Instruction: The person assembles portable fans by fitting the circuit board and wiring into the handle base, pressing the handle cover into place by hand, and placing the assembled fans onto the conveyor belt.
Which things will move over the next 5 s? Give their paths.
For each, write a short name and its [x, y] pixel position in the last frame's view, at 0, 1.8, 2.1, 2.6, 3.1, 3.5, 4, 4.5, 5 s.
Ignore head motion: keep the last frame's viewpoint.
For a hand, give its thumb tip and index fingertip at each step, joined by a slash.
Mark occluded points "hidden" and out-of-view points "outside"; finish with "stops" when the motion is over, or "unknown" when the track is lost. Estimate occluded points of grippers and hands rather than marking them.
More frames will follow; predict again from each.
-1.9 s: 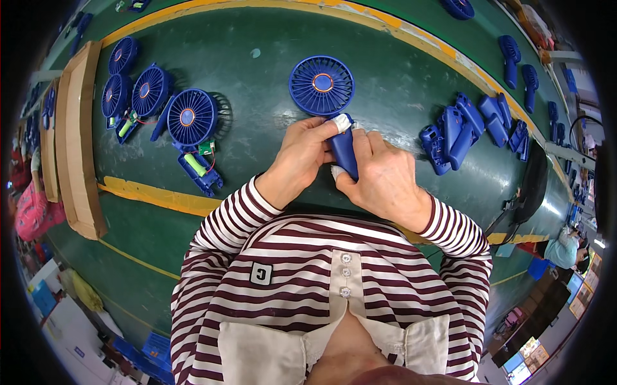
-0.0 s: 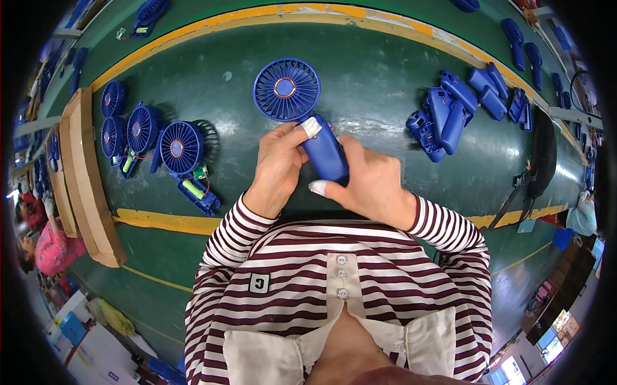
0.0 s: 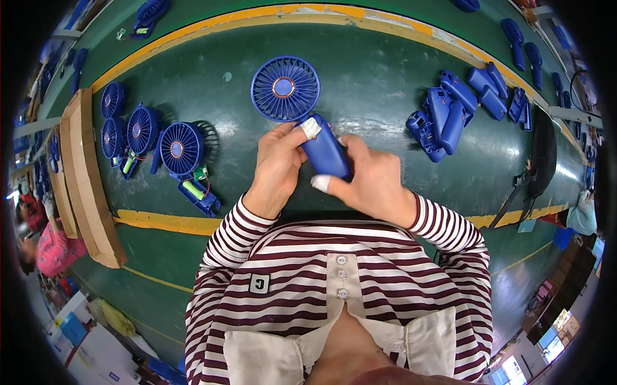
blue handheld fan: [303, 115] [306, 111] [313, 106] outside [487, 15] stops
blue handheld fan: [148, 16] [148, 16] [148, 16] [148, 16] [148, 16] outside [209, 16] [274, 89] [348, 85]
left hand: [308, 124]/[318, 122] [329, 146]/[329, 116] [328, 132]/[333, 111] [317, 150]/[324, 131] [320, 140]/[329, 124] [317, 144]/[327, 126] [255, 98]/[276, 85] [282, 116]/[294, 111] [304, 127]/[307, 119]
right hand: [320, 182]/[345, 138] [323, 154]/[328, 138] [330, 149]/[331, 135] [427, 8]/outside [267, 6]/[269, 3] [223, 11]/[228, 1] [290, 96]/[293, 74] [277, 65]/[305, 17] [375, 52]/[347, 47]

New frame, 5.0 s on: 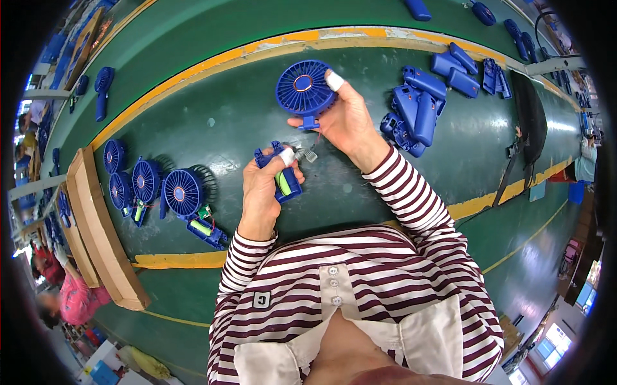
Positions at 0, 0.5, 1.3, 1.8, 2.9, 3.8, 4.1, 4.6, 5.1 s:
blue handheld fan: [297, 117] [279, 142] [250, 160] [258, 164] [264, 144] [268, 152] [265, 161] [254, 165] [247, 167]
left hand: [286, 155]/[289, 148] [302, 167]/[302, 150] [279, 153]/[290, 153] [288, 156]/[300, 159] [274, 144]/[288, 140] [271, 143]/[288, 135] [270, 142]/[294, 134] [272, 144]/[294, 136] [277, 142]/[292, 140]
right hand: [333, 72]/[309, 73] [306, 104]/[295, 100] [290, 160]/[281, 151] [297, 161]/[286, 154] [308, 157]/[304, 151] [312, 147]/[303, 139] [311, 139]/[304, 136] [314, 147]/[307, 142] [318, 151]/[308, 145]

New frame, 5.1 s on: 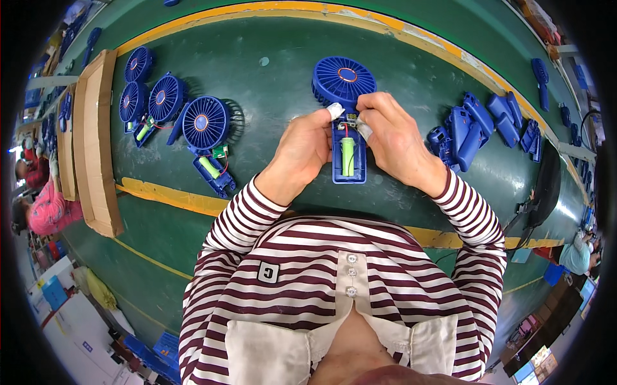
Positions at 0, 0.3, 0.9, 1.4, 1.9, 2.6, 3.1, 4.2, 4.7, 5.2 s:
blue handheld fan: [345, 111] [345, 112] [347, 115] [351, 117] [336, 102] [336, 103] [334, 113] [343, 118] [351, 115] [353, 116]
blue plastic handle cover: [479, 114] [479, 114] [479, 114] [479, 114] [479, 114] [479, 114] [479, 114] [471, 117] [370, 154] [362, 150]
left hand: [332, 106]/[347, 110] [335, 113]/[346, 116] [346, 130]/[352, 131] [345, 128]/[355, 129] [345, 120]/[352, 114] [342, 123]/[346, 115] [332, 134]/[339, 126] [349, 131]/[357, 128] [340, 110]/[358, 119] [362, 138]/[367, 131]
right hand: [371, 131]/[365, 121] [365, 140]/[362, 127] [366, 144]/[367, 138] [370, 138]/[370, 136] [377, 138]/[375, 110] [370, 153]/[365, 127] [354, 168]/[339, 153] [468, 133]/[486, 103] [371, 175]/[388, 136] [358, 169]/[377, 141]

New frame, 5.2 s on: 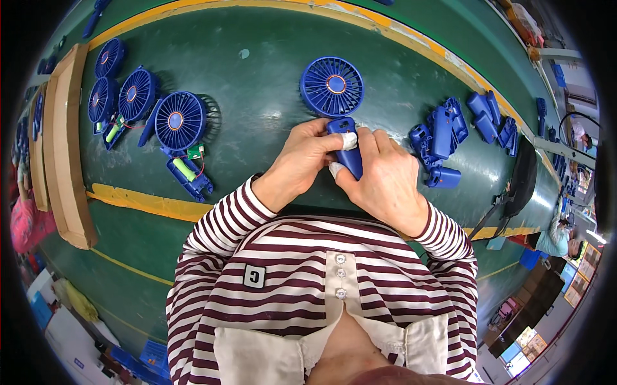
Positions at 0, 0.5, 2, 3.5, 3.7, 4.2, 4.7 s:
blue handheld fan: [337, 113] [337, 113] [397, 100] outside outside outside outside
blue handheld fan: [183, 142] [183, 142] [183, 142] [183, 142] [183, 142] [183, 142] [226, 137]
blue plastic handle cover: [347, 147] [347, 147] [337, 146] [337, 6] outside outside outside
left hand: [347, 135]/[351, 127] [347, 138]/[352, 127] [347, 130]/[354, 111] [338, 139]/[339, 122] [340, 137]/[340, 121] [347, 154]/[350, 141] [325, 198]/[327, 181]
right hand: [343, 167]/[363, 139] [343, 168]/[364, 132] [335, 160]/[339, 138] [346, 12]/outside outside [186, 104]/[182, 65] [250, 119]/[260, 60]

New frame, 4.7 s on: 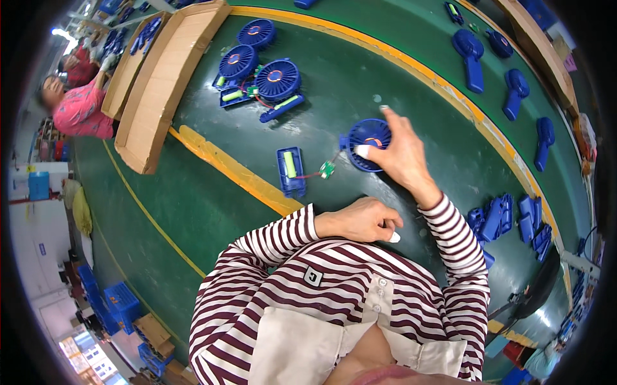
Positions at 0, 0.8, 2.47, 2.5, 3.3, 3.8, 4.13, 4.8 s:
blue handheld fan: [342, 154] [458, 176] [432, 173] [432, 173] [408, 142] [421, 169] [422, 170] [422, 155]
left hand: [392, 237]/[397, 225] [392, 174]/[431, 165] [412, 196]/[424, 184] [411, 197]/[423, 184] [404, 141]/[406, 153] [410, 170]/[414, 181] [411, 170]/[417, 180] [408, 153]/[417, 160]
right hand: [364, 149]/[388, 109] [483, 179]/[510, 167] [463, 139]/[456, 134] [461, 137]/[454, 133] [410, 191]/[422, 177] [426, 181]/[432, 169] [429, 182]/[432, 172] [416, 191]/[420, 185]

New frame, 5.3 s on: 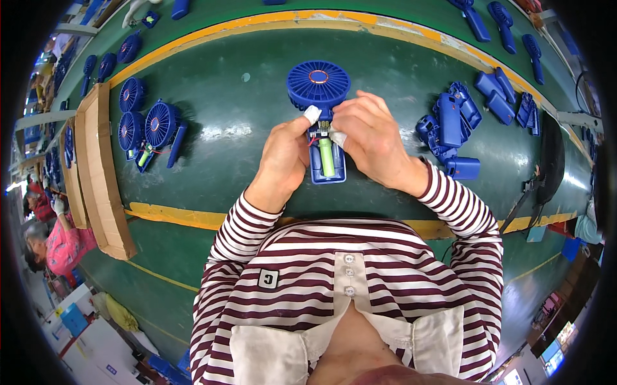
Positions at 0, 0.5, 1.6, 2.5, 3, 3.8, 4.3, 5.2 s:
blue handheld fan: [321, 114] [322, 115] [328, 119] [336, 123] [303, 103] [311, 113] [323, 123] [329, 121]
blue plastic handle cover: [449, 120] [449, 120] [449, 120] [449, 120] [449, 120] [449, 120] [452, 118] [348, 156]
left hand: [306, 114]/[321, 115] [304, 106]/[333, 105] [328, 135]/[337, 133] [331, 132]/[342, 130] [318, 118]/[321, 106] [318, 124]/[324, 117] [328, 131]/[338, 131] [319, 118]/[342, 123]
right hand: [342, 135]/[339, 127] [348, 114]/[344, 112] [351, 144]/[348, 135] [359, 138]/[355, 137] [316, 145]/[344, 93] [418, 126]/[439, 103] [445, 133]/[468, 114] [357, 176]/[364, 139]

